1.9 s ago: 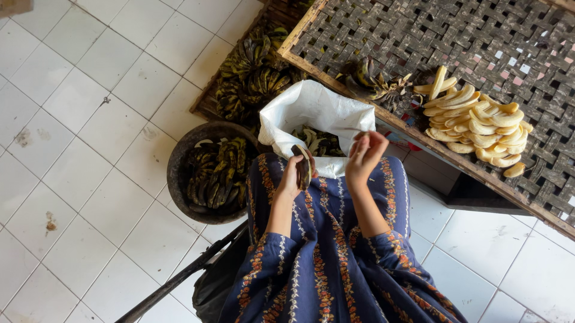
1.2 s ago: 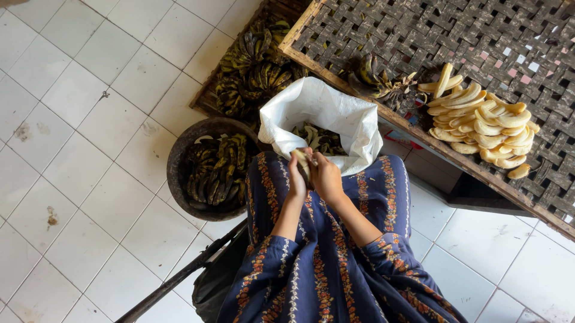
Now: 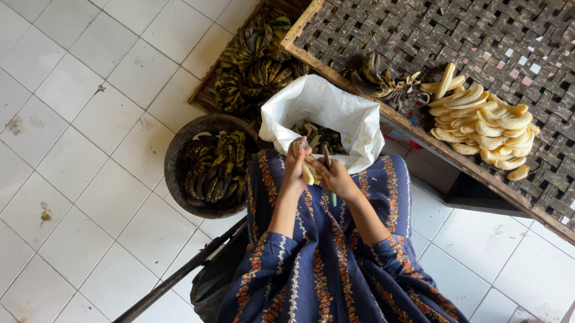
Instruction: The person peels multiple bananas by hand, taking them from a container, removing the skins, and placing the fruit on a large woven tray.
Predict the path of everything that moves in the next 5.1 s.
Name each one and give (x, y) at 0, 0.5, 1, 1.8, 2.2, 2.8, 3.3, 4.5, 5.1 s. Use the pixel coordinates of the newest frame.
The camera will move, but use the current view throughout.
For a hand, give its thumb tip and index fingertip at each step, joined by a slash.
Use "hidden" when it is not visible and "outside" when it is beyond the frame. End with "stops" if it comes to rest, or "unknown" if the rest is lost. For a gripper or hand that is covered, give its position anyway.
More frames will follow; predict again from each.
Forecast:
knife with teal handle: (330, 175) (336, 172) (347, 156) (346, 155) (319, 180) (320, 178) (321, 177) (335, 168) (338, 168)
small ripe banana: (305, 168) (309, 180) (307, 177) (306, 176) (304, 171) (308, 174) (309, 175) (313, 174) (315, 175)
left hand: (304, 149)/(304, 138) (311, 151)/(321, 145) (302, 145)/(314, 148) (302, 148)/(310, 147) (288, 148)/(300, 151) (287, 154)/(301, 155) (289, 152)/(303, 156) (296, 149)/(306, 147) (298, 152)/(309, 149)
right hand: (314, 163)/(313, 168) (323, 156)/(317, 163) (341, 144)/(345, 136) (340, 142)/(344, 138) (311, 174)/(305, 156) (313, 176)/(304, 156) (314, 176)/(305, 157) (312, 169)/(306, 149) (312, 164)/(305, 145)

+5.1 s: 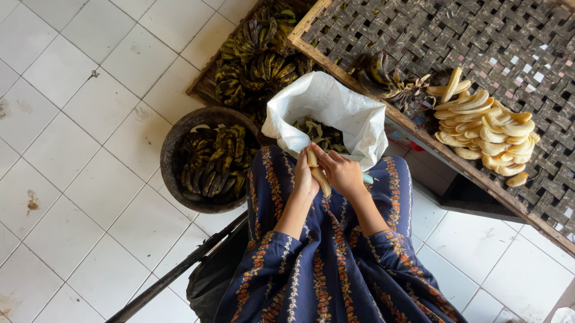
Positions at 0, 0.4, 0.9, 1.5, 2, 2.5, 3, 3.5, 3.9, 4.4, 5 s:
knife with teal handle: (344, 168) (350, 173) (344, 168) (338, 170) (351, 176) (410, 133) (341, 184) (337, 172) (327, 190) (325, 188) (351, 174)
small ripe banana: (318, 173) (322, 175) (329, 185) (327, 181) (325, 188) (314, 178) (316, 168) (311, 164) (311, 166) (307, 170) (321, 166)
small cut banana piece: hidden hidden hidden hidden (344, 149) (425, 113) (422, 120) stops
left hand: (301, 150)/(313, 147) (306, 150)/(321, 147) (329, 155)/(334, 149) (320, 155)/(319, 148) (309, 152)/(317, 150) (286, 149)/(304, 150) (316, 151)/(316, 146) (297, 145)/(308, 136) (296, 146)/(304, 139) (295, 157)/(306, 158) (316, 151)/(330, 147)
right hand: (318, 163)/(312, 143) (326, 158)/(331, 138) (330, 165)/(335, 155) (328, 168)/(330, 156) (352, 151)/(347, 149) (407, 127)/(420, 120) (333, 168)/(325, 155) (337, 163)/(334, 164) (322, 189)/(318, 167) (316, 187)/(312, 164) (332, 159)/(332, 142)

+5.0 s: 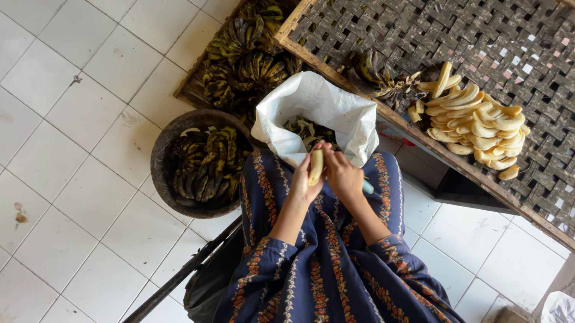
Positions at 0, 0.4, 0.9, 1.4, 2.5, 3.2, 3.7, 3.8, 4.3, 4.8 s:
knife with teal handle: (346, 173) (343, 174) (343, 180) (343, 190) (379, 111) (361, 178) (359, 181) (358, 181) (362, 166) (328, 174)
small ripe banana: (315, 167) (320, 173) (321, 175) (329, 170) (432, 119) stops
small ripe banana: (367, 66) (367, 66) (367, 66) (367, 66) (366, 76) (331, 157) (327, 161) (326, 162) (291, 156) (306, 162)
left hand: (310, 151)/(323, 146) (319, 159)/(323, 147) (315, 155)/(319, 157) (320, 154)/(329, 143) (317, 155)/(318, 146) (338, 161)/(342, 152) (330, 166)/(326, 157) (330, 167)/(326, 159) (275, 148)/(283, 144) (304, 152)/(306, 150)
right hand: (326, 159)/(325, 142) (337, 168)/(337, 153) (321, 183)/(323, 167) (326, 172)/(326, 166) (365, 96)/(366, 83) (342, 163)/(338, 152) (331, 169)/(337, 151) (333, 166)/(342, 156) (370, 132)/(370, 130) (317, 173)/(317, 166)

